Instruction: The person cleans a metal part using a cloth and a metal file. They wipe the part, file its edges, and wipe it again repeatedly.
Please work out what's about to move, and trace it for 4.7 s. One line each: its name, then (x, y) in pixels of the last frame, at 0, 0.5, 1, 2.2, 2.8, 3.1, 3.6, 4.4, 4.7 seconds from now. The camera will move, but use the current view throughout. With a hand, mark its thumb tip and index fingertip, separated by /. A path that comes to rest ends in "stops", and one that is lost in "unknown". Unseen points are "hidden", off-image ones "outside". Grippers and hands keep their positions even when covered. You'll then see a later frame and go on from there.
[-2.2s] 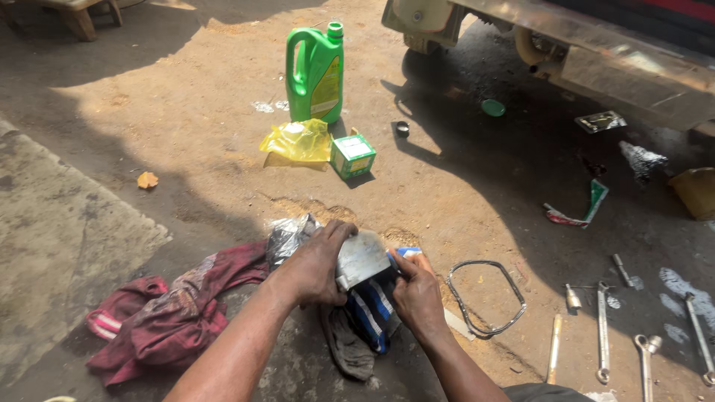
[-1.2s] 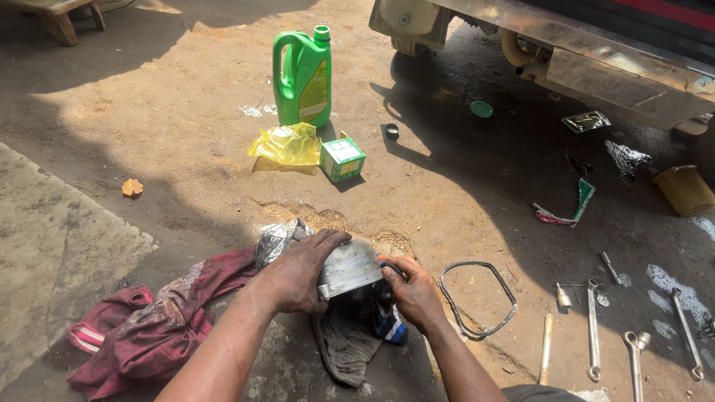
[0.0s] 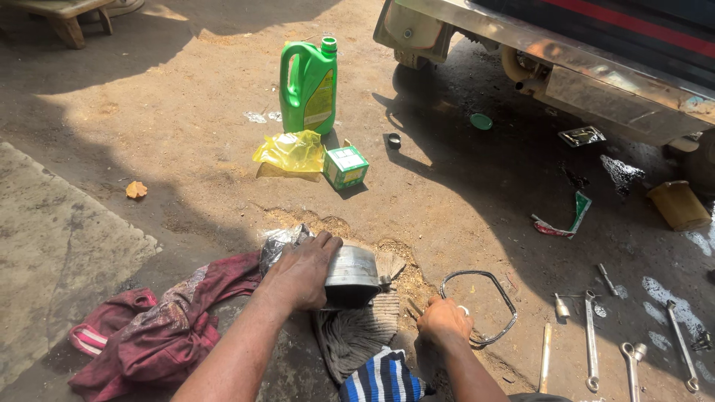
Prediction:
grey metal engine cover: (346, 276) (366, 276) (364, 273) (345, 316) (348, 308) (348, 308) (349, 305) stops
flat metal file blade: (422, 315) (411, 261) (438, 264) (414, 253) (378, 237) (382, 224) (378, 231) (382, 221) (387, 223)
left hand: (316, 296)/(336, 242) (380, 302)/(350, 252) (384, 294)/(353, 249) (376, 294)/(339, 251) (379, 331)/(348, 262) (377, 330)/(346, 264) (378, 328)/(346, 261) stops
right hand: (422, 318)/(428, 307) (440, 276)/(409, 264) (407, 281)/(395, 275) (415, 263)/(411, 257) (382, 263)/(382, 260) (390, 254)/(393, 255) (377, 260)/(381, 263) (372, 256)/(378, 253) (385, 258)/(389, 255)

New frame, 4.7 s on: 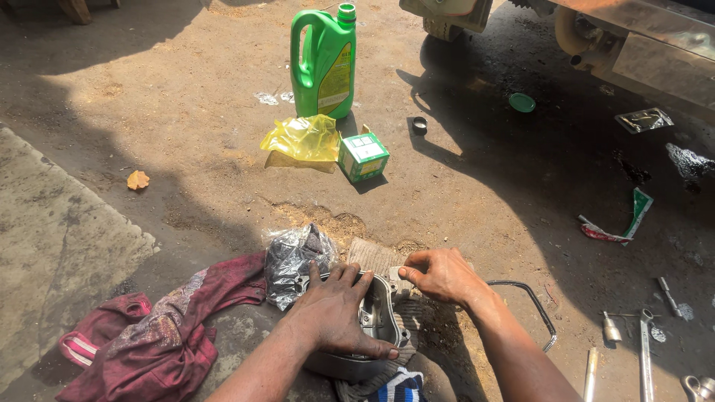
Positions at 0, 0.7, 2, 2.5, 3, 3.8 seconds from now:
flat metal file blade: (400, 274) (399, 271) (392, 273) (429, 273) (395, 275) (422, 281)
right hand: (400, 272)/(406, 266) (399, 272)/(406, 266) (388, 274)/(399, 273) (412, 286)/(402, 283) (390, 277)/(382, 262) (408, 284)/(391, 258)

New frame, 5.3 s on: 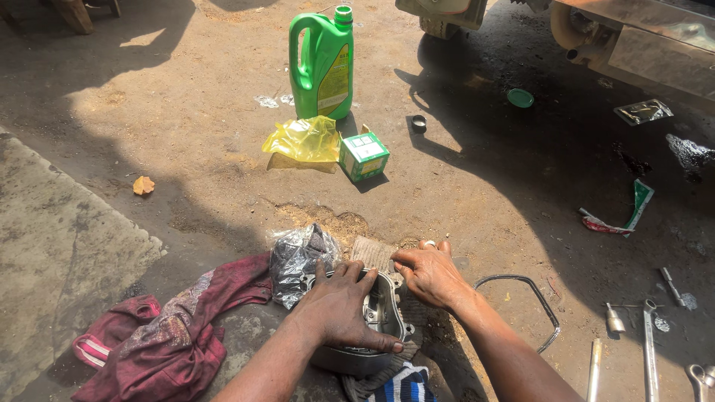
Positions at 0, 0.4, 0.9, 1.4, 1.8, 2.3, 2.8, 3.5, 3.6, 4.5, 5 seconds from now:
flat metal file blade: (416, 256) (410, 266) (415, 257) (413, 260) (409, 260) (410, 261) (423, 263) (421, 261) (431, 258) (426, 262) (440, 252)
right hand: (399, 266)/(394, 262) (398, 277)/(390, 271) (398, 266)/(392, 261) (397, 267)/(390, 259) (395, 265)/(388, 259) (395, 262)/(389, 257) (394, 269)/(385, 261) (399, 274)/(388, 272) (424, 283)/(391, 274) (410, 270)/(409, 264) (419, 278)/(412, 275)

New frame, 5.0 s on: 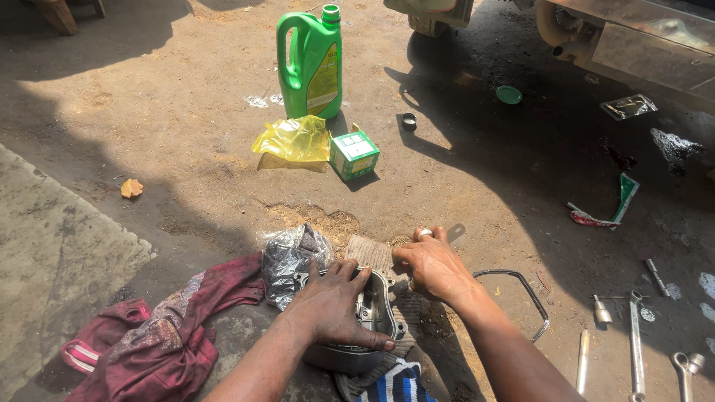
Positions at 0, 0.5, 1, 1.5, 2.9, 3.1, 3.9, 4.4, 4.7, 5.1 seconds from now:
blue striped cloth: (397, 383) (397, 383) (397, 383) (397, 383) (397, 383) (397, 383) (397, 383) (397, 383) (397, 383) (425, 371)
flat metal file blade: (430, 248) (403, 262) (401, 262) (397, 263) (408, 261) (425, 258) (426, 271) (425, 274) (428, 306) (443, 320)
right hand: (410, 274)/(402, 271) (386, 270)/(392, 261) (390, 269)/(394, 262) (385, 271)/(389, 256) (390, 267)/(388, 258) (397, 266)/(387, 259) (389, 265)/(389, 262) (386, 264)/(386, 264) (418, 319)/(425, 297) (436, 349)/(441, 346)

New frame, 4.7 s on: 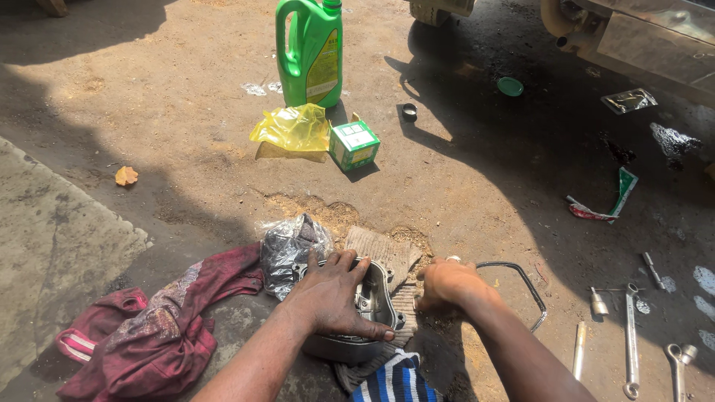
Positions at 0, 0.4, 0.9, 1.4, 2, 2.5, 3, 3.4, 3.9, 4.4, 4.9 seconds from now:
grey metal engine cover: (354, 312) (352, 311) (354, 309) (356, 306) (357, 305) (357, 303) (371, 327) (369, 290) (378, 290) (367, 263) (376, 279)
blue striped cloth: (393, 380) (425, 352) (393, 286) (394, 280) (414, 266) (417, 273) (412, 262) (476, 271) (418, 299) (407, 314) (388, 372)
flat metal file blade: (429, 293) (445, 307) (470, 330) (470, 330) (470, 330) (470, 330) (470, 330) (470, 330) (470, 330) (470, 330) (432, 322)
left hand: (386, 345)/(360, 258) (387, 344)/(359, 258) (389, 340)/(358, 260) (391, 335)/(365, 256) (391, 339)/(362, 253) (390, 333)/(363, 251) (362, 286)/(379, 242) (354, 282)/(372, 233) (358, 297)/(378, 251) (362, 280)/(367, 235) (353, 300)/(386, 254)
right hand: (416, 307)/(423, 285) (435, 335)/(439, 333) (373, 246)/(372, 256) (378, 253)/(385, 270) (415, 247)/(407, 248) (410, 254)/(402, 258) (409, 261)/(401, 259) (460, 234)/(446, 249) (400, 259)/(400, 270) (406, 294)/(402, 280) (429, 323)/(434, 305)

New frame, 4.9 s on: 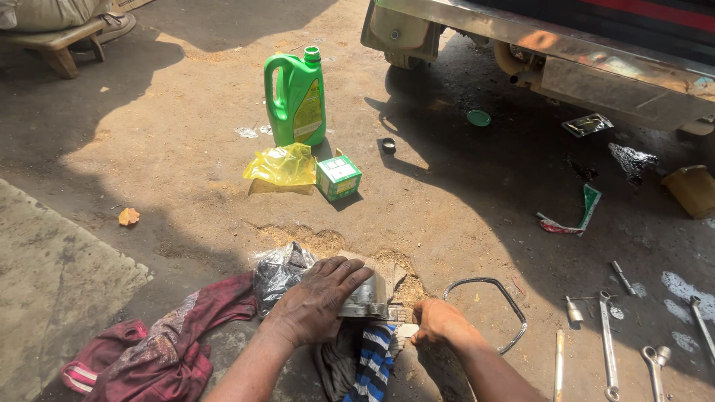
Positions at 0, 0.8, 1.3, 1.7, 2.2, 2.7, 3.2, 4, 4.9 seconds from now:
flat metal file blade: (413, 332) (397, 328) (441, 283) (444, 292) (418, 305) (416, 306) stops
left hand: (340, 315)/(367, 271) (351, 307)/(360, 261) (350, 305)/(364, 255) (351, 304)/(373, 261) (374, 331)/(370, 279) (375, 323)/(372, 285) (374, 324)/(372, 287) (375, 321)/(371, 289) (380, 316)/(373, 281)
right hand: (417, 340)/(420, 322) (394, 308)/(398, 288) (447, 286)/(438, 256) (420, 276)/(412, 267) (392, 297)/(383, 284) (384, 298)/(386, 277) (387, 293)/(385, 287) stops

